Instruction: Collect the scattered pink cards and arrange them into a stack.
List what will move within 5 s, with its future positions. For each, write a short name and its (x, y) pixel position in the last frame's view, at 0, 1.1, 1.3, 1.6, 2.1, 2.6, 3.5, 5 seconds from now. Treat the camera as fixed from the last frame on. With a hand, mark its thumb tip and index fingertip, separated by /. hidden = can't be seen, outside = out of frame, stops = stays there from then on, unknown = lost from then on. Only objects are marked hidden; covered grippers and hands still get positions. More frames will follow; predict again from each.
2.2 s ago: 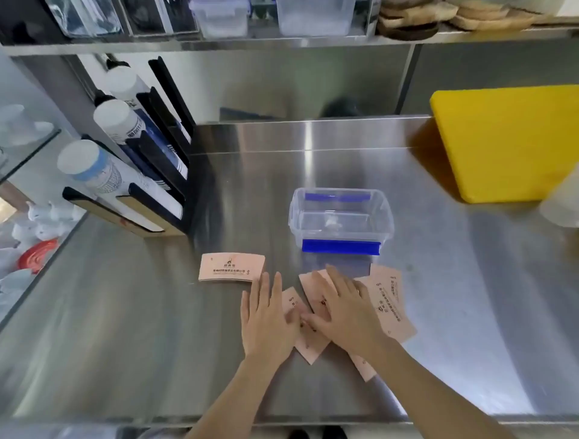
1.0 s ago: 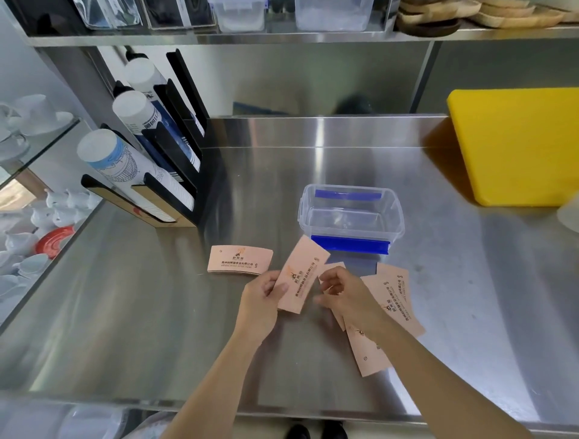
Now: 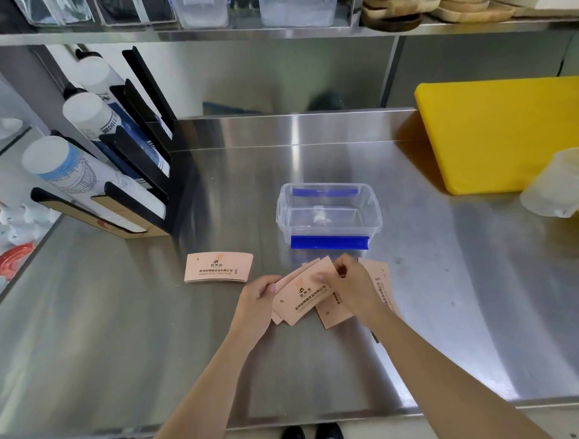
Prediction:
pink printed card (grows into a stack): (286, 285) (262, 280) (261, 278) (261, 275) (272, 279) (281, 279) (299, 275) (303, 277)
pink printed card: (382, 294) (311, 304) (288, 311) (285, 317) (265, 276) hidden hidden hidden
pink printed card: (380, 273) (380, 273) (380, 273) (380, 273) (380, 273) (380, 273) (378, 308) (307, 277)
left hand: (272, 285)/(290, 281) (238, 286)/(243, 276) (238, 284)/(241, 271) (238, 281)/(241, 270) (240, 286)/(250, 273) (256, 286)/(255, 280) (273, 280)/(276, 279) (281, 286)/(284, 275)
right hand: (315, 273)/(329, 274) (313, 295)/(333, 269) (304, 295)/(324, 265) (298, 320)/(303, 279) (299, 275)/(296, 247) (298, 280)/(308, 269) (360, 303)/(359, 269) (319, 276)/(330, 266)

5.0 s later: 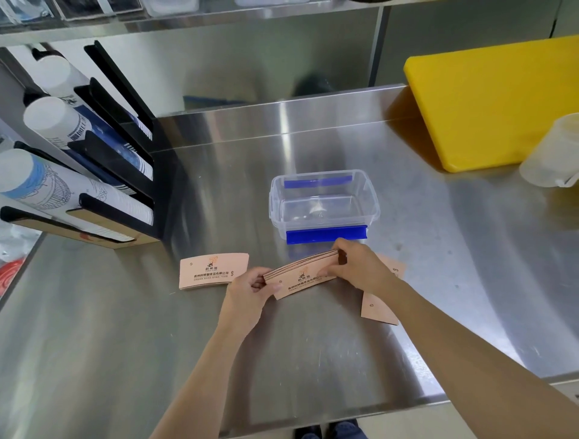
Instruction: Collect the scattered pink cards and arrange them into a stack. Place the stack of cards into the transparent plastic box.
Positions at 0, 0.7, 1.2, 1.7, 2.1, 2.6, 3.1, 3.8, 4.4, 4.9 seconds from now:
pink printed card (grows into a stack): (302, 274) (309, 270) (308, 270) (306, 261) (314, 268) (311, 272) (296, 273) (210, 258) (216, 265) (217, 268)
pink printed card: (380, 299) (375, 306) (360, 314) (332, 271) (321, 275) hidden hidden hidden hidden hidden
small stack of pink cards: (214, 270) (214, 270) (214, 270) (214, 270) (214, 270) (214, 270) (214, 270) (214, 270) (215, 282) hidden
left hand: (280, 285)/(282, 274) (283, 277)/(284, 269) (281, 277)/(282, 269) (282, 276)/(284, 268) (283, 280)/(289, 271) (278, 284)/(277, 266) (267, 289)/(267, 274) (175, 264)/(176, 258) (187, 271)/(178, 266) (203, 271)/(193, 274)
right hand: (319, 271)/(329, 259) (381, 309)/(375, 268) (371, 328)/(357, 274) (347, 270)/(357, 272) (333, 273)/(341, 245) (337, 271)/(342, 261) (326, 275)/(321, 265) (231, 260)/(242, 251) (235, 266)/(244, 266) (227, 269)/(245, 266)

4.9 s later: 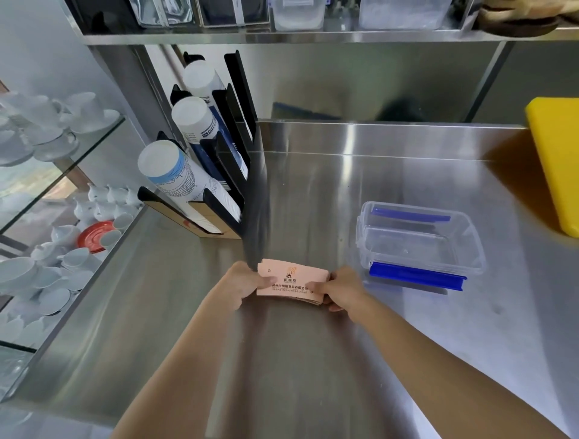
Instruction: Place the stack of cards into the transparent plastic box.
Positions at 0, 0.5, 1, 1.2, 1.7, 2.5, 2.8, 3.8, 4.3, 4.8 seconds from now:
pink printed card (grows into a stack): (292, 280) (296, 281) (301, 286) (305, 288) (310, 296) (304, 294) (309, 293) (389, 231) (410, 224) (412, 234)
left hand: (280, 280)/(266, 279) (280, 302)/(268, 280) (274, 263)/(281, 275) (273, 269)/(286, 278) (281, 281)/(290, 278) (289, 312)/(278, 287) (289, 312)/(281, 286) (352, 231)/(346, 231) (379, 217)/(375, 208) (396, 200)/(403, 233)
right hand: (304, 285)/(318, 285) (311, 295)/(324, 248) (315, 263)/(316, 270) (329, 259)/(324, 266) (333, 274)/(324, 280) (332, 264)/(324, 276) (335, 307)/(330, 272) (426, 231)/(435, 227) (444, 229)/(449, 231) (444, 237)/(441, 238)

